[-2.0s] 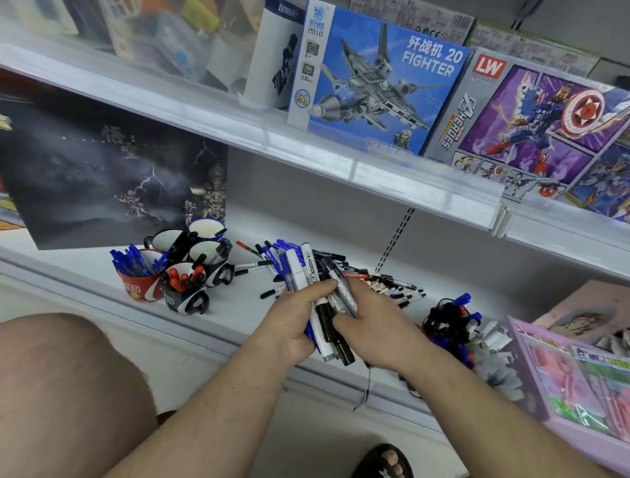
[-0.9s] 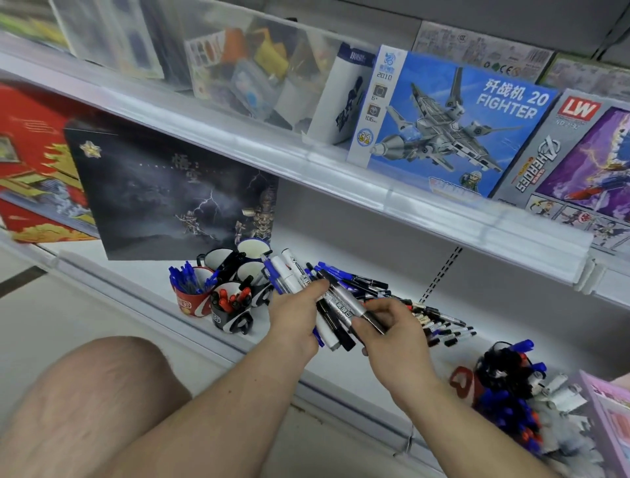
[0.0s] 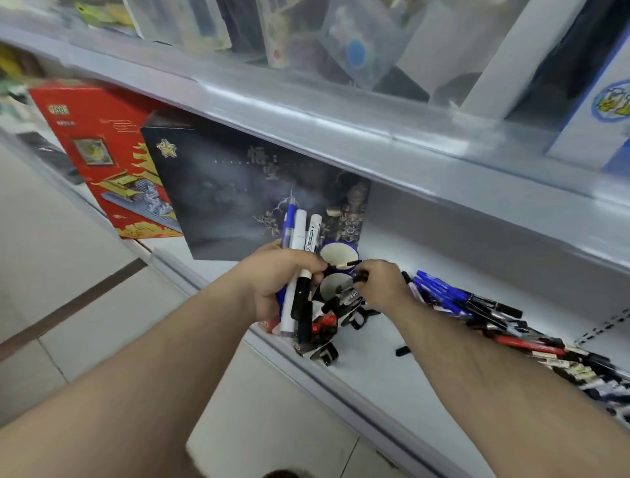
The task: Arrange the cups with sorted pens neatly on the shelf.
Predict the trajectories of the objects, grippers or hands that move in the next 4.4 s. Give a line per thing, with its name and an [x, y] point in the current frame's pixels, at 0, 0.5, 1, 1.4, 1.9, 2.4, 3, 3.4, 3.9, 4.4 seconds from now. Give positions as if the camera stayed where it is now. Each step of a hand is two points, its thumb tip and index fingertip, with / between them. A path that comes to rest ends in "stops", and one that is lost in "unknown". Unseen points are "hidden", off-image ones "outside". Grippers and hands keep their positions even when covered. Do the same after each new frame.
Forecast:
white markers with black caps: [306, 271] [344, 271] [395, 267] [411, 275] [450, 306] [352, 305] hidden hidden hidden hidden
pair of white pens: [293, 271] [329, 271] [377, 260] [386, 297] [358, 288] [259, 271] [273, 265] [274, 267] [307, 258] [412, 313]
blue ballpoint pens: [285, 251] [323, 244] [358, 244] [360, 262] [335, 256] [246, 246] [258, 245] [257, 245] [280, 236] [371, 273]
left hand: [323, 273]/[319, 265] [360, 283]/[368, 258] [416, 247]/[400, 235] [420, 259]/[414, 251] [388, 254]/[374, 244] [287, 252]/[282, 234] [299, 244]/[296, 228] [301, 243]/[298, 229] [327, 230]/[334, 196] [440, 268]/[450, 231]
right hand: [358, 283]/[354, 275] [348, 292]/[348, 269] [381, 315]/[387, 311] [404, 330]/[421, 310] [525, 331]/[513, 311] [383, 299]/[379, 286] [307, 303]/[309, 297] [295, 318]/[314, 292] [339, 295]/[319, 301] [458, 397]/[421, 409]

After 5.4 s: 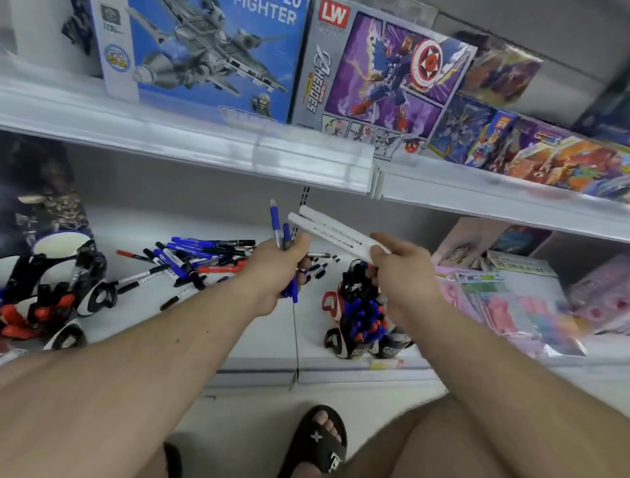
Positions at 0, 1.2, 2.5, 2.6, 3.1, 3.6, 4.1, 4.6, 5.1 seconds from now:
pair of white pens: [340, 235] [389, 285] hidden hidden hidden hidden hidden hidden hidden
blue ballpoint pens: [283, 251] [327, 274] [275, 256] [252, 251] outside outside outside outside outside
left hand: [306, 232]/[307, 249] [346, 276]/[333, 283] [266, 246]/[266, 249] [241, 248]/[242, 245] outside outside outside [50, 262]/[66, 234] [155, 282]/[155, 262]
right hand: [377, 248]/[369, 233] [399, 294]/[389, 285] [293, 243]/[289, 246] [270, 242]/[265, 242] [140, 242]/[134, 260] [149, 272]/[141, 288] [169, 282]/[163, 299] [204, 285]/[199, 299] [235, 303]/[234, 314]

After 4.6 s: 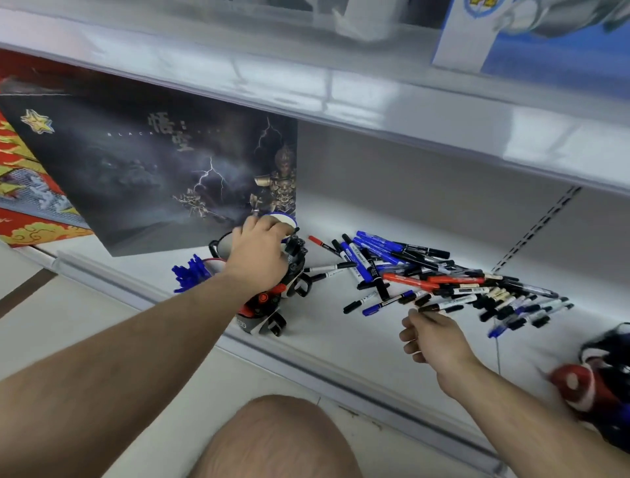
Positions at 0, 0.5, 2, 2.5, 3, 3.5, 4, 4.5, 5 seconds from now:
bunch of thin black and blue markers: hidden hidden [386, 320] [349, 327] [347, 332] [338, 325] [339, 330] [348, 322] [435, 310]
thick blue marker: [357, 262] [357, 262] [357, 262] [357, 262] [357, 262] [362, 272] [358, 303] [396, 280] [494, 249]
thick black marker: hidden hidden hidden hidden hidden hidden [361, 313] [401, 318] [495, 302]
white marker with black cap: hidden hidden hidden hidden hidden hidden hidden [401, 337] [474, 326]
left hand: [276, 251]/[290, 224] [344, 282]/[345, 259] [370, 327]/[370, 326] [359, 337]/[364, 322] [371, 314]/[365, 328] [351, 309]/[348, 315] [352, 314]/[352, 320] [370, 308]/[361, 314] [480, 281]/[492, 321]
right hand: [411, 312]/[402, 327] [432, 336]/[428, 348] [442, 374]/[436, 386] [468, 355]/[482, 356] [354, 335]/[352, 338] [344, 309]/[375, 265] [365, 320]/[372, 303] [390, 321]/[393, 317] [467, 290]/[456, 290]

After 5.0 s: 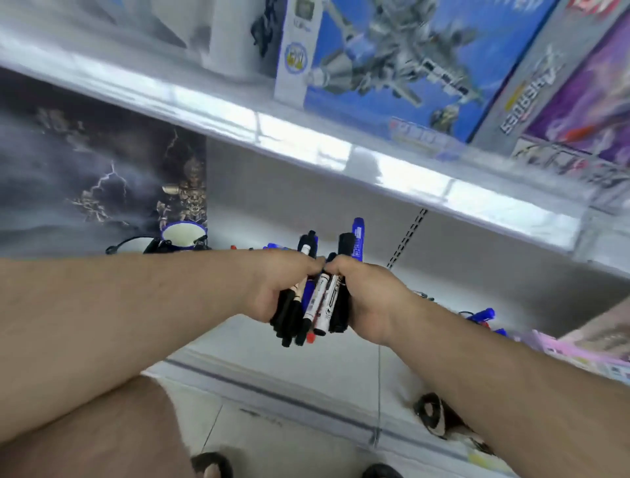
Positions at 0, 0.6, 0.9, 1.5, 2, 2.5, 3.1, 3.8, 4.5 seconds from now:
bunch of thin black and blue markers: [297, 288] [340, 349] [338, 322] [343, 339] [306, 282] [355, 299] [327, 277] [370, 298] [431, 299]
thick blue marker: [357, 248] [393, 281] [408, 273] [417, 309] [428, 320] [442, 308] [474, 320] [426, 299] [519, 299]
thick black marker: [343, 281] [378, 320] [387, 312] [393, 346] [419, 376] [428, 355] [380, 308] [422, 330] [517, 310]
white marker with black cap: [328, 301] [366, 342] [363, 319] [361, 327] [365, 312] [370, 298] [346, 274] [402, 290] [444, 301]
left hand: [330, 264]/[336, 293] [392, 340]/[394, 337] [371, 337]/[384, 325] [376, 318]/[378, 331] [342, 270]/[333, 276] [393, 308]/[396, 313] [388, 283]/[370, 279] [417, 293]/[416, 296] [461, 313]/[456, 312]
right hand: [323, 272]/[317, 273] [357, 294]/[343, 298] [381, 283]/[354, 286] [388, 312]/[374, 324] [381, 363]/[392, 364] [410, 319]/[399, 331] [473, 358]/[412, 349] [432, 334]/[429, 339] [547, 301]/[539, 295]

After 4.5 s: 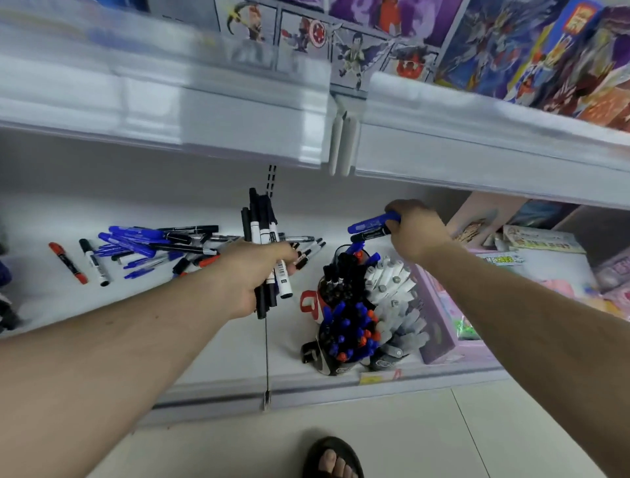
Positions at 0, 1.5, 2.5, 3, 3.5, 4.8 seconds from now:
bunch of thin black and blue markers: [263, 253] [270, 267] [259, 304] [261, 309] [261, 309] [233, 289]
white marker with black cap: [278, 251] [284, 267] [278, 329] [317, 332] [417, 289] [361, 258]
white marker with black cap: hidden hidden hidden [305, 319] hidden [280, 284]
left hand: [298, 259]/[292, 260] [299, 272]/[296, 270] [306, 313]/[300, 318] [312, 333]/[299, 326] [304, 310]/[300, 315] [274, 306]/[261, 292]
right hand: [394, 218]/[389, 214] [333, 243]/[354, 231] [289, 249]/[294, 267] [340, 268]/[335, 266] [451, 250]/[450, 246] [387, 243]/[382, 232]

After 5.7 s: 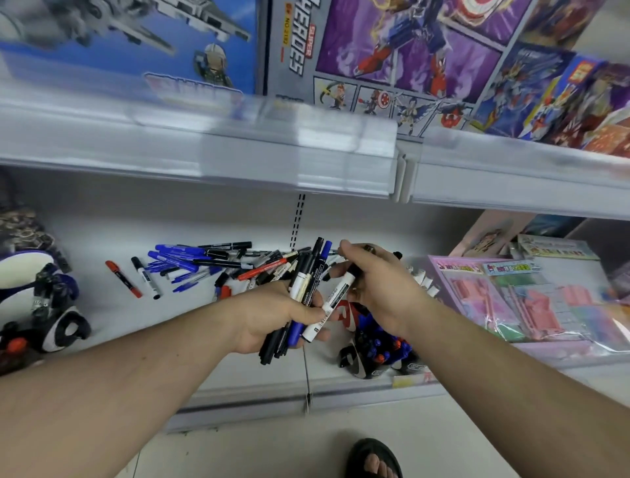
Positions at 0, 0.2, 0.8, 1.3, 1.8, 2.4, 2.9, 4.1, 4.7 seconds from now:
bunch of thin black and blue markers: [297, 299] [280, 301] [265, 310] [265, 266] [284, 253] [329, 285] [269, 294] [279, 280] [295, 285]
white marker with black cap: [332, 301] [380, 309] [368, 362] [351, 432] [382, 404] [419, 371] [456, 380] [308, 429] [335, 419]
left hand: [324, 316]/[323, 305] [311, 308]/[308, 306] [275, 248]/[292, 299] [301, 271]/[301, 271] [288, 277]/[287, 264] [355, 324]/[348, 293] [295, 264]/[296, 286] [307, 279]/[312, 275] [300, 239]/[309, 257]
right hand: [343, 241]/[336, 256] [378, 249]/[374, 245] [258, 344]/[273, 314] [286, 326]/[282, 291] [394, 303]/[386, 305] [337, 273]/[354, 280] [431, 277]/[425, 295] [316, 310]/[323, 318] [341, 309]/[338, 306]

